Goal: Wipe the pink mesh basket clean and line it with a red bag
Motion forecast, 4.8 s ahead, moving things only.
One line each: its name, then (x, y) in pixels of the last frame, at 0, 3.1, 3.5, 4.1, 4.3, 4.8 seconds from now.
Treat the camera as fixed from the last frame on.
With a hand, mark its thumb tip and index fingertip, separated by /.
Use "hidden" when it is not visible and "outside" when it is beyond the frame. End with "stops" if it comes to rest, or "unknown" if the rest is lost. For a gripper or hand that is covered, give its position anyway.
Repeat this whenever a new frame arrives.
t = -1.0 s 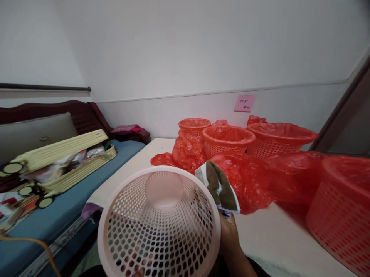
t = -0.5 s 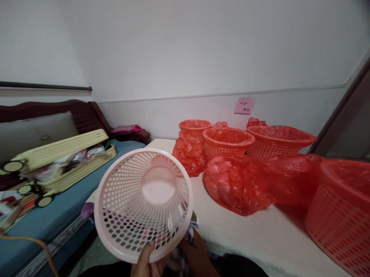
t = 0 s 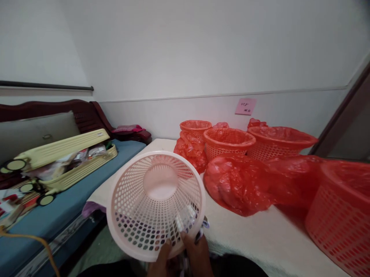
pink mesh basket: (157, 204) hidden (132, 204) (144, 202) (143, 202) (135, 203)
brown and white striped cloth: (188, 229) (194, 223) (191, 229) (186, 240) (184, 241) (181, 241)
right hand: (182, 229)/(183, 221) (193, 230)/(190, 222) unknown

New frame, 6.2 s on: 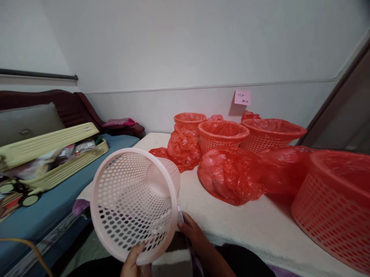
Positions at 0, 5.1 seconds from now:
pink mesh basket: (136, 202) (161, 194)
brown and white striped cloth: (175, 246) (208, 159)
left hand: (148, 242)/(148, 227) (167, 216)/(172, 217)
right hand: (179, 222)/(171, 211) (204, 190)/(195, 166)

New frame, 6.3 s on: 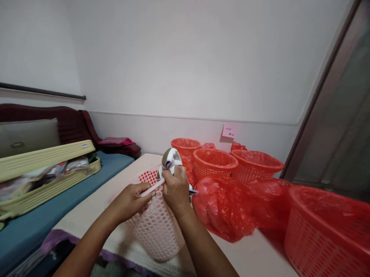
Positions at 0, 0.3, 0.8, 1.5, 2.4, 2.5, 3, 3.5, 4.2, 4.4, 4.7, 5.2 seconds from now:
pink mesh basket: (153, 218) (154, 219) (161, 219) (156, 219) (159, 219) (158, 219) (159, 215) (159, 208) (156, 199) (159, 201) (158, 194) (177, 197)
brown and white striped cloth: (171, 164) (176, 165) (184, 167) (179, 166) (183, 167) (181, 167) (182, 165) (190, 208) (182, 232) (184, 237) (181, 241) (164, 235)
left hand: (156, 192)/(152, 199) (162, 192)/(161, 198) (170, 195)/(170, 200) (165, 194)/(164, 198) (168, 195)/(166, 201) (167, 194)/(164, 200) (165, 193)/(163, 199) (175, 186)/(170, 194) (173, 173)/(171, 189) (177, 174)/(175, 190) (190, 211)/(188, 210) (155, 207)/(158, 208)
right hand: (167, 178)/(164, 177) (173, 179)/(168, 177) (181, 182)/(175, 178) (176, 181)/(171, 177) (180, 182)/(174, 177) (179, 182)/(173, 176) (181, 180)/(175, 171) (189, 205)/(189, 193) (191, 220)/(195, 210) (190, 219)/(193, 208) (186, 219)/(189, 207) (149, 258)/(147, 239)

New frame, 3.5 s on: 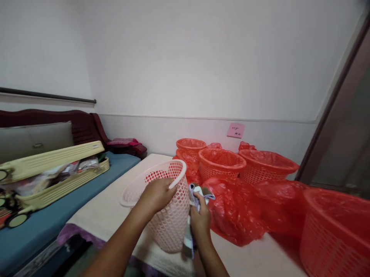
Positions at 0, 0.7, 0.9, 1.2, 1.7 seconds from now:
pink mesh basket: (163, 206) (160, 198) (163, 199) (162, 192) (181, 196)
brown and white striped cloth: (195, 208) (187, 232) (188, 236) (185, 240) (168, 234)
left hand: (178, 185)/(174, 193) (177, 172)/(175, 188) (181, 173)/(179, 189) (194, 210)/(191, 209) (158, 205)/(162, 206)
right hand: (194, 205)/(193, 193) (196, 221)/(200, 210) (195, 219)/(198, 209) (190, 218)/(193, 206) (154, 255)/(151, 236)

